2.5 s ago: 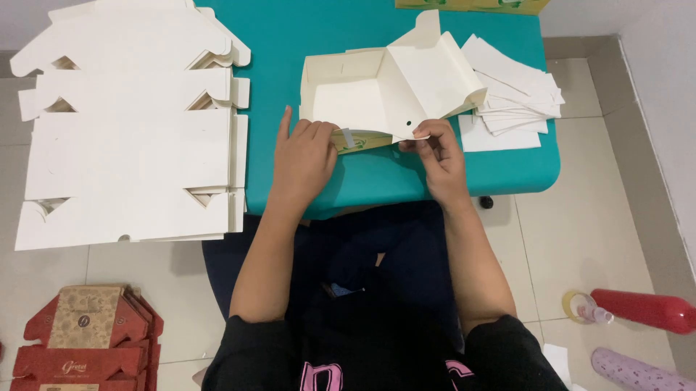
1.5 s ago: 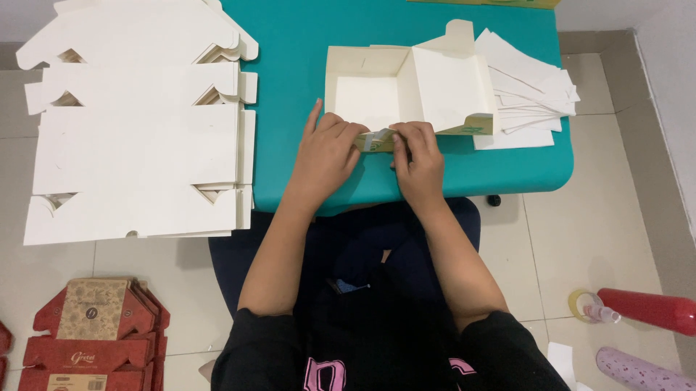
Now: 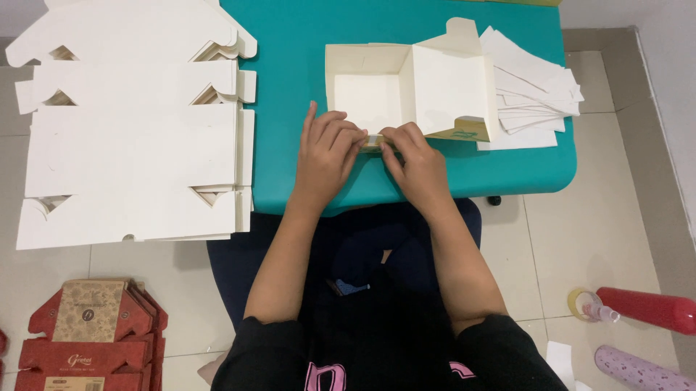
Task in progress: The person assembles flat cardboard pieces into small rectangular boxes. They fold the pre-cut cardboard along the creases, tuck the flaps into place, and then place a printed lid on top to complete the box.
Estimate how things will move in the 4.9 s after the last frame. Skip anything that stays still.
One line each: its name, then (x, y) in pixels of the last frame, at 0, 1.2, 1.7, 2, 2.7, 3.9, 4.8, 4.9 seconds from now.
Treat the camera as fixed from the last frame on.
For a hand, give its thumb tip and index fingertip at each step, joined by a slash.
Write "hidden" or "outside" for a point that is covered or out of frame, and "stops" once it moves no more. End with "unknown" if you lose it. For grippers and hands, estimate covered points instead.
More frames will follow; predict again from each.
yellow and white snack box: (394, 96) (375, 99) (369, 108) (369, 104) (369, 104) (369, 104) (372, 107) (377, 112)
white paper strip: (523, 63) (523, 63) (523, 63) (523, 63) (501, 61) (417, 98) (376, 136) (376, 136)
left hand: (369, 137)/(365, 136) (309, 128)/(318, 113) (323, 132)/(345, 105) (315, 131)/(334, 99) (316, 129)/(315, 92) (321, 127)/(313, 92) (326, 125)/(317, 94) (330, 126)/(322, 95)
right hand: (381, 146)/(378, 135) (418, 134)/(413, 115) (435, 130)/(415, 106) (481, 95)/(475, 71) (520, 81)/(528, 72) (357, 116)/(341, 89) (440, 25)/(408, 27) (447, 22)/(412, 14)

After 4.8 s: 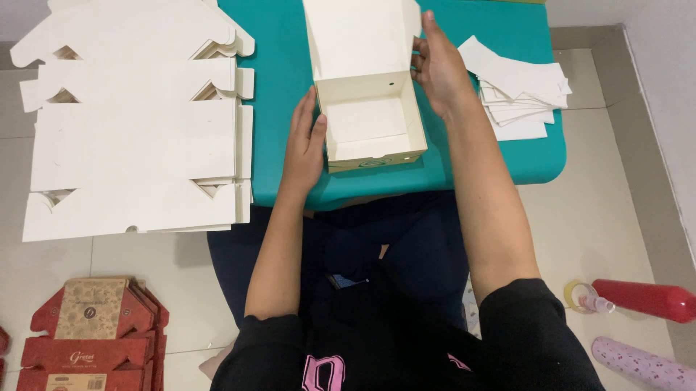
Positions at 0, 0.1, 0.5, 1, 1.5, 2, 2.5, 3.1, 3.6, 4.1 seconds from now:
yellow and white snack box: (367, 100) (371, 105) (375, 109) (375, 117) (376, 124) (374, 122) (376, 125) (374, 121) stops
left hand: (322, 117)/(313, 89) (326, 119)/(318, 89) (327, 114)/(313, 76) (332, 111)/(318, 71) (326, 126)/(317, 79) (318, 146)/(326, 100) (331, 154)/(340, 140) (343, 160)/(325, 129) (347, 153)/(327, 118) (346, 158)/(324, 124)
right hand: (429, 18)/(400, 22) (435, 14)/(403, 9) (429, 89)/(421, 55) (423, 107)/(426, 60) (422, 120)/(421, 69) (411, 134)/(412, 90) (420, 155)/(413, 126) (417, 159)/(417, 134) (415, 151)/(417, 135) (436, 147)/(425, 130)

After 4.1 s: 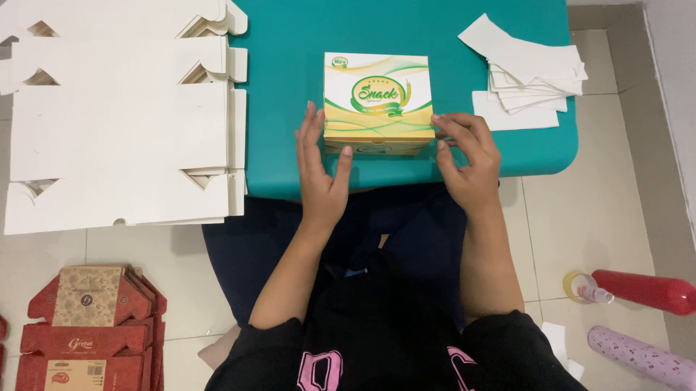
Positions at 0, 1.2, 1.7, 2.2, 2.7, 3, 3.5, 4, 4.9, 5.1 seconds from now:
yellow and white snack box: (377, 103) (377, 9) outside outside outside stops
flat die-cut cardboard box blank: (120, 100) (120, 100) (120, 100) (120, 100) (120, 100) (172, 57) (139, 91) (139, 91) (199, 83) (223, 80)
left hand: (348, 147)/(324, 111) (378, 80)/(329, 28) outside outside (227, 33)/outside (96, 157)/(75, 130) (68, 221)/(43, 193) (47, 217)/(45, 213) (197, 188)/(204, 178) (214, 183)/(223, 175)
right hand: (443, 137)/(433, 118) (419, 74)/(425, 40) outside outside (285, 90)/(279, 52) (234, 202)/(222, 157) (214, 205)/(214, 183) (221, 197)/(228, 190) (343, 158)/(323, 159) (337, 179)/(324, 177)

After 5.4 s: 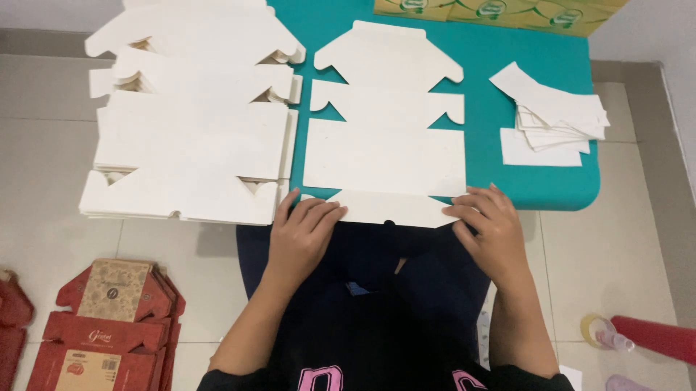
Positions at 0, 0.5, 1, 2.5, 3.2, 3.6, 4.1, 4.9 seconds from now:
flat die-cut cardboard box blank: (385, 128) (441, 120) (431, 117) (432, 118) (422, 117) (419, 117) (419, 119) (429, 118)
left hand: (337, 216)/(344, 211) (380, 187)/(382, 181) (417, 220)/(415, 173) (398, 233)/(386, 188) (431, 211)/(413, 160) (431, 224)/(411, 161) (424, 225)/(410, 162) (368, 155)/(337, 124)
right hand: (457, 217)/(445, 212) (489, 202)/(512, 174) (408, 209)/(422, 177) (436, 204)/(439, 181) (463, 100)/(445, 97) (433, 179)/(422, 163) (437, 174)/(427, 163) (454, 178)/(449, 164)

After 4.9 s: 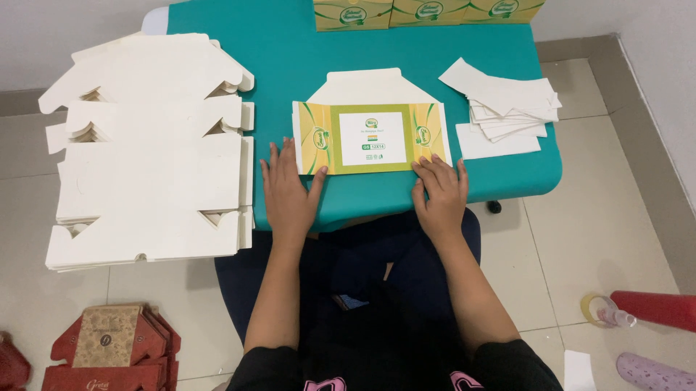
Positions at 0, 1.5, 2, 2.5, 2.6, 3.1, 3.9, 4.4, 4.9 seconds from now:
flat die-cut cardboard box blank: (371, 126) (362, 136) (362, 137) (360, 136) (361, 137) (361, 137) (361, 136) (364, 132) (532, 93)
left hand: (328, 168)/(293, 142) (377, 231)/(360, 196) (381, 236)/(360, 195) (382, 239)/(360, 194) (384, 238)/(360, 195) (384, 239)/(361, 195) stops
right hand: (419, 178)/(412, 165) (361, 194)/(355, 180) (379, 204)/(377, 191) (409, 193)/(403, 189) (383, 199)/(379, 189) (430, 192)/(420, 182) (436, 165)/(448, 151) (429, 136)/(430, 137) (601, 171)/(617, 161)

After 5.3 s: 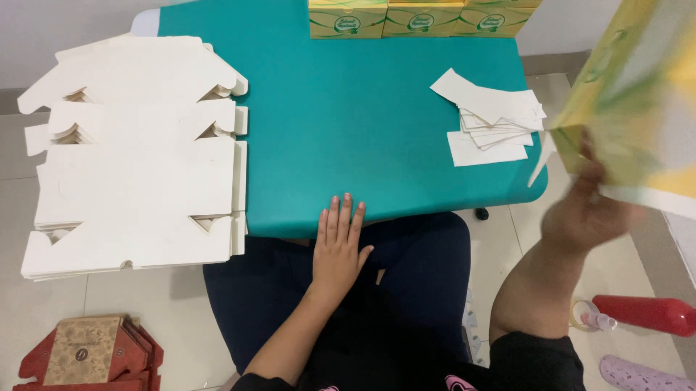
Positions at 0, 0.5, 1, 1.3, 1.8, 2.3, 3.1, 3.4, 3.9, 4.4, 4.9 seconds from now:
flat die-cut cardboard box blank: (631, 109) (402, 134) (398, 134) (402, 135) (401, 135) (400, 138) (401, 130) (402, 132) (401, 128) (383, 140) (379, 138)
left hand: (373, 245)/(362, 203) (314, 207)/(307, 171) (315, 172)/(292, 144) (321, 185)/(321, 180) (324, 201)/(328, 176) (327, 206)/(334, 179) (339, 201)/(341, 174) (339, 203)/(341, 176) (345, 196)/(341, 174) (331, 206)/(312, 185) (355, 210)/(323, 182)
right hand: (599, 166)/(610, 148) (405, 197)/(387, 178) (363, 205)/(365, 183) (327, 201)/(324, 181) (335, 205)/(334, 175) (373, 213)/(375, 176) (389, 168)/(394, 162) (356, 180)/(355, 173) (405, 200)/(411, 171) (418, 209)/(410, 199) (412, 163)/(423, 135)

